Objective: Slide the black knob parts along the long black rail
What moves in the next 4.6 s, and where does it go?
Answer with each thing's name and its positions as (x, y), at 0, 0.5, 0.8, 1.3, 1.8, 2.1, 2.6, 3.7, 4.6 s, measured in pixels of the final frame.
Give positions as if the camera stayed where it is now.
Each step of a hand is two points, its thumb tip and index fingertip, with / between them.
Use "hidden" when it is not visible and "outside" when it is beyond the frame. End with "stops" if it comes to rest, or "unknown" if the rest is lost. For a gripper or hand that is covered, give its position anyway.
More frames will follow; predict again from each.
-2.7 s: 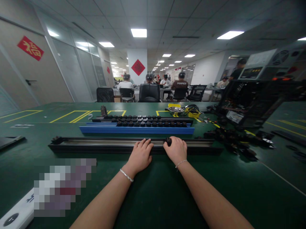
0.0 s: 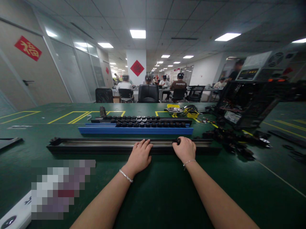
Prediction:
black slider knob: (179, 141) (181, 140) (183, 140) (184, 140) (185, 140) (186, 140) (186, 140) (189, 140) (191, 140)
right hand: (177, 143)/(177, 141) (179, 143)/(179, 140) (181, 143)/(181, 139) (182, 143)/(183, 139) (183, 143)/(184, 139) (184, 143)/(184, 139) (184, 143)/(185, 138) (187, 143)/(188, 138) (188, 143)/(193, 143)

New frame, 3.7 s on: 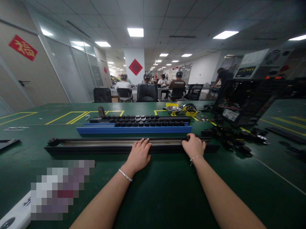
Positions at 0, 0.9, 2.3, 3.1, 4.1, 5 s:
black slider knob: (187, 138) (190, 138) (198, 138) (202, 139) (205, 139) (212, 140)
right hand: (186, 141)/(187, 136) (187, 141)/(192, 141) (195, 141)/(199, 142) (198, 140)/(203, 140) (201, 140)/(206, 140) (207, 141)/(212, 141)

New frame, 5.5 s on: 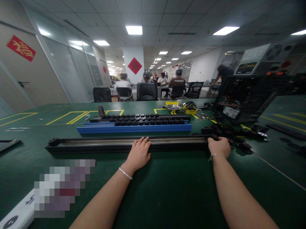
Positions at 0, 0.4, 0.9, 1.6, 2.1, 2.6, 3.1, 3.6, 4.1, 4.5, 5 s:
black slider knob: (215, 137) (216, 137) (218, 138) (223, 139) (225, 141) (232, 139) hidden hidden hidden hidden hidden
left hand: (149, 153)/(152, 143) (149, 153)/(152, 143) (149, 153)/(152, 143) (149, 153)/(151, 144) (149, 153)/(152, 144) (145, 148)/(146, 141) (92, 135)/(86, 130) (80, 141)/(67, 141) (82, 140)/(70, 139) (82, 139)/(66, 136) (81, 139)/(62, 137)
right hand: (209, 139)/(215, 139) (210, 139)/(216, 139) (212, 139)/(219, 139) (218, 140)/(224, 140) (219, 143)/(226, 143) (228, 141)/(231, 136) (198, 137)/(195, 136) (200, 136)/(196, 136) (203, 137)/(198, 136) stops

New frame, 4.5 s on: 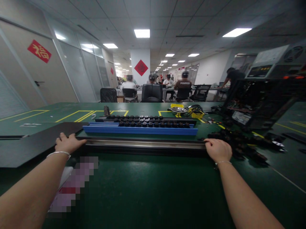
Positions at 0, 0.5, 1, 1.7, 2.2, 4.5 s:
right hand: (209, 143)/(204, 142) (210, 143)/(204, 141) (209, 143)/(204, 142) (206, 142)/(203, 141) (191, 143)/(187, 141) (188, 143)/(184, 141)

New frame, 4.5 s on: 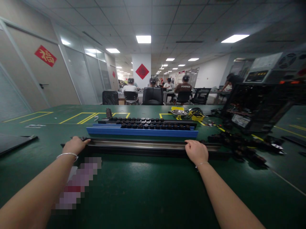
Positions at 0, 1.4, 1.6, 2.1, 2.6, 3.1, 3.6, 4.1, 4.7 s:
black slider knob: (83, 139) (85, 140) (85, 140) (86, 140) (88, 140) (88, 140) (90, 140) (91, 140) (93, 140)
left hand: (90, 139)/(78, 141) (92, 139)/(81, 143) (93, 139)/(82, 143) (94, 139)/(84, 143) (95, 139)/(85, 143) (96, 139)/(86, 144) (97, 140)/(87, 144) (97, 141)/(89, 145) (96, 142)/(90, 143)

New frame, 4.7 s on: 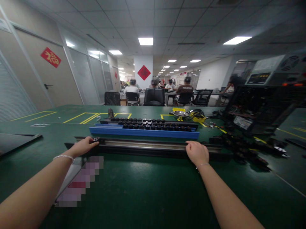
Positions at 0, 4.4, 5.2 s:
black slider knob: (96, 139) hidden (117, 142)

